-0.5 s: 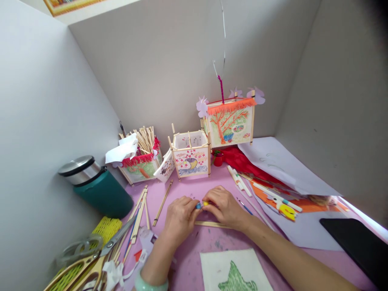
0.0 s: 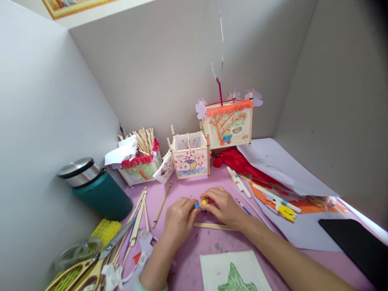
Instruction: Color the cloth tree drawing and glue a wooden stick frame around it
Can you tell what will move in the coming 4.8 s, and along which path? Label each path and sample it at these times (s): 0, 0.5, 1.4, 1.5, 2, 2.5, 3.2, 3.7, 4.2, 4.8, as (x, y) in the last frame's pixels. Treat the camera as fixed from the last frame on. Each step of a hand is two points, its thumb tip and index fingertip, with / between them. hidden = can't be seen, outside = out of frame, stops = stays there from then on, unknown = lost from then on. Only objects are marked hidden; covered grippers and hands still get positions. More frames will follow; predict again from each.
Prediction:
right hand: (202, 207)/(202, 201) (203, 206)/(201, 204) (205, 200)/(203, 195) (205, 200)/(204, 198) (203, 203)/(202, 198) (204, 203)/(203, 202) (204, 201)/(200, 194) (204, 201)/(202, 200) (206, 201)/(203, 201) (202, 207)/(198, 194)

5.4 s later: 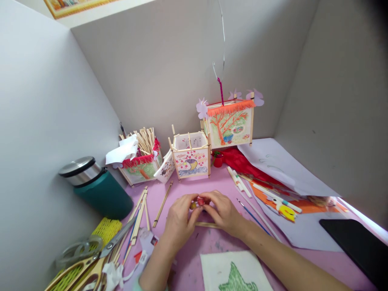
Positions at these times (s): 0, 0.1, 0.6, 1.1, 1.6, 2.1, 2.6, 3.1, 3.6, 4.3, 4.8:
paint pot strip with green, blue and yellow: (195, 205) (196, 204) (199, 209) (203, 212) (204, 214) (202, 196) (204, 199) (202, 201) (201, 205) (203, 213) (202, 215)
left hand: (199, 207)/(201, 199) (199, 208)/(202, 202) (202, 212)/(198, 216) (205, 216)/(201, 225) (205, 217)/(203, 228) (198, 212)/(192, 192) (204, 212)/(204, 201) (197, 206)/(200, 199) (196, 209)/(201, 205) (198, 216)/(203, 215) (196, 218)/(199, 221)
right hand: (205, 205)/(199, 197) (206, 206)/(200, 195) (204, 215)/(202, 215) (206, 218)/(211, 223) (207, 220)/(215, 226) (221, 186)/(217, 190) (223, 182)/(216, 183) (204, 204)/(199, 194) (204, 208)/(198, 204) (203, 218)/(206, 217) (202, 219)/(206, 221)

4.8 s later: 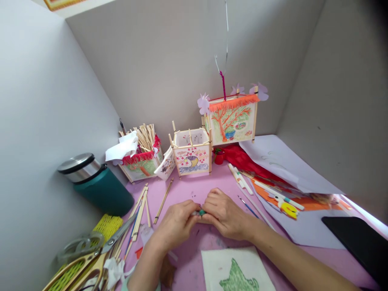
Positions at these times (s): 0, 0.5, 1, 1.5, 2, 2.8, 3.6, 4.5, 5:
paint pot strip with green, blue and yellow: (202, 213) (205, 198) (202, 197) (209, 184) (209, 186) (208, 181) stops
paint pot strip with purple, orange and pink: (217, 209) (217, 209) (217, 209) (217, 209) (213, 204) (210, 197) (211, 184) stops
banded pair of wooden sticks: (210, 223) (210, 223) (210, 223) (210, 223) (210, 223) (210, 223) (210, 223) (208, 213) (214, 217)
left hand: (197, 215)/(200, 218) (192, 207)/(191, 194) (188, 198)/(186, 190) (190, 206)/(194, 198) (192, 211)/(195, 203) (191, 208)/(194, 208) (191, 209)/(194, 209) (193, 209)/(193, 212) (195, 209)/(198, 213)
right hand: (202, 216)/(207, 219) (205, 202)/(203, 197) (206, 199)/(202, 194) (222, 189)/(220, 190) (219, 204)/(220, 203) (215, 182)/(214, 182) (225, 186)/(225, 182) (271, 218)/(271, 223) (231, 215)/(232, 220)

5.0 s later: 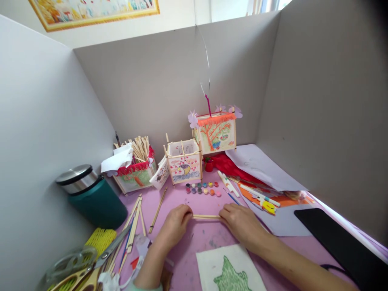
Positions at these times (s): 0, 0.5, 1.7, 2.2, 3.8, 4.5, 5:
banded pair of wooden sticks: (206, 217) (210, 207) (200, 213) (202, 212) (194, 237) (197, 217) (198, 215)
left hand: (189, 213)/(192, 217) (182, 211)/(185, 208) (209, 216)/(211, 208) (204, 213)/(208, 217) (196, 208)/(207, 213) (198, 210)/(205, 208) (198, 208)/(204, 213)
right hand: (222, 216)/(223, 221) (251, 215)/(256, 219) (221, 208)/(223, 211) (224, 182)/(223, 193) (279, 165)/(266, 173) (194, 201)/(191, 204) (195, 196)/(194, 206)

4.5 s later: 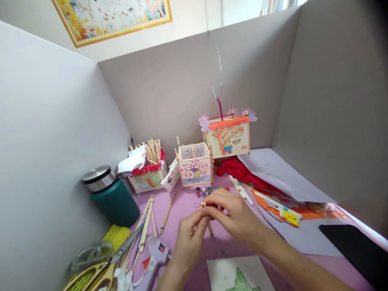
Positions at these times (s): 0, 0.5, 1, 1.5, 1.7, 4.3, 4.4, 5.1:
banded pair of wooden sticks: (209, 224) (209, 221) (212, 221) (213, 221) (213, 223) (199, 210) stops
left hand: (209, 216)/(216, 215) (209, 214)/(215, 220) (211, 211)/(218, 213) (213, 213)/(218, 214) (214, 214)/(219, 219) (203, 209)/(206, 213) (203, 209)/(206, 212) unknown
right hand: (206, 207)/(202, 210) (206, 202)/(205, 212) (210, 198)/(209, 207) (211, 202)/(210, 209) (211, 205)/(212, 215) (221, 169)/(219, 170) (218, 178)/(217, 179) (220, 161)/(221, 158)

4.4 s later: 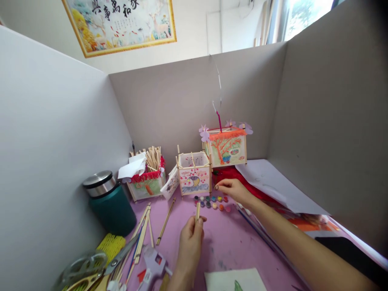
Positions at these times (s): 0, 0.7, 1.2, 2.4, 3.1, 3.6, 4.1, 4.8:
banded pair of wooden sticks: (198, 217) (198, 217) (197, 217) (187, 229) (204, 224) (213, 230) (194, 246) (206, 234)
small dark rubber band: hidden hidden hidden (201, 227) (217, 212) (217, 231) (207, 217) (205, 217)
right hand: (216, 187)/(215, 188) (218, 170)/(219, 167) (218, 173)/(218, 174) (206, 231)/(210, 239) (214, 218)/(213, 213) (216, 234)/(219, 229) (214, 224)/(219, 228) (208, 224)/(214, 232)

